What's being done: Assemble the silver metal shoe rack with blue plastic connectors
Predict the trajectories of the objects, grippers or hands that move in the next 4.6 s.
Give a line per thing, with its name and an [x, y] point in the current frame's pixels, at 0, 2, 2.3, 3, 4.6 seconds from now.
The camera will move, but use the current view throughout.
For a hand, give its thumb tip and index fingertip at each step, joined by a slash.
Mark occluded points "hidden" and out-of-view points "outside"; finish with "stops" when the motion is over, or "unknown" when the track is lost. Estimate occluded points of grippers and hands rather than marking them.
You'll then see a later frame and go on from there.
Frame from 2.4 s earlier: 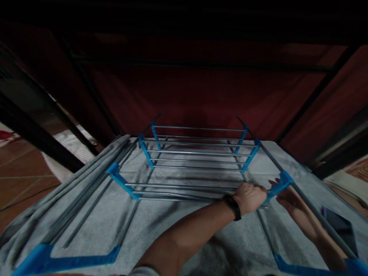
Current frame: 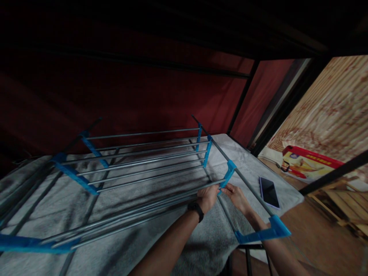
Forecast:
silver shoe rack with blue connectors: [152, 182] [151, 187] [156, 187] [155, 187] [158, 189]
silver metal rod: [155, 207] [155, 209] [162, 202] [162, 202] [168, 204]
left hand: [220, 192]/[222, 189] [200, 219]/[203, 205] [142, 250]/[151, 238] [46, 245]/[41, 237] [61, 251]/[59, 241]

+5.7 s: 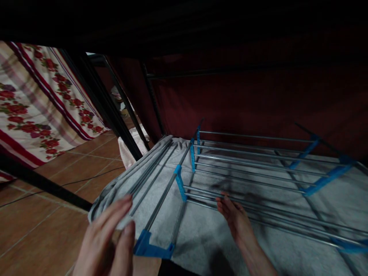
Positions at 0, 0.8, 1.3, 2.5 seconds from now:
left hand: [136, 208]/[134, 189] [187, 188]/[185, 181] [188, 188]/[187, 182] [188, 183]/[186, 181]
right hand: [225, 199]/[223, 196] [226, 198]/[223, 197] [229, 199]/[225, 198] [331, 240]/[332, 237]

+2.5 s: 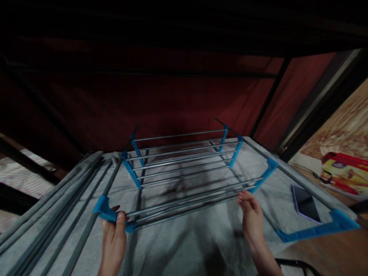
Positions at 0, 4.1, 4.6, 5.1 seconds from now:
left hand: [122, 213]/[122, 211] [134, 220]/[125, 210] [133, 221]/[128, 212] [134, 221]/[117, 204]

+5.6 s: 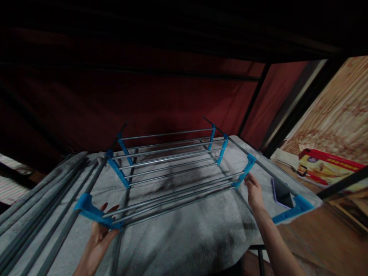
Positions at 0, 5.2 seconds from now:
right hand: [246, 183]/[245, 172] [198, 241]/[192, 233]

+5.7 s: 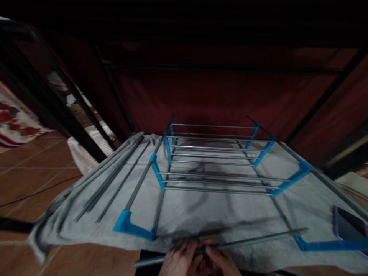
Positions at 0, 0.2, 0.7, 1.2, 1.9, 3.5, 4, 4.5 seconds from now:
silver metal rod: [221, 246] [230, 240] [230, 239] [231, 240] [232, 240] [219, 235] [222, 229] [229, 227]
left hand: [195, 255]/[200, 247] [185, 268]/[193, 261] [146, 254]/[146, 245] [152, 248]/[153, 232] [151, 246]/[154, 231] unknown
right hand: [208, 249]/[200, 250] [206, 241]/[201, 241] [207, 238]/[204, 238] [206, 238]/[203, 238] [207, 239]/[204, 239] [203, 233]/[197, 237] unknown

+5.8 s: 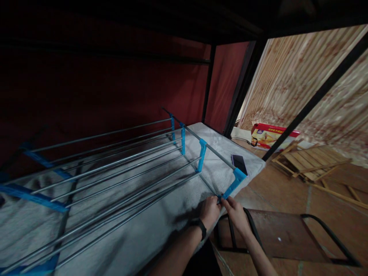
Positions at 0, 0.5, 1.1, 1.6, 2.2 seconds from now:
silver metal rod: hidden [166, 248] [159, 258] [157, 259] [155, 259]
right hand: [222, 200]/[221, 205] [221, 202]/[220, 205] [219, 204]/[219, 209] stops

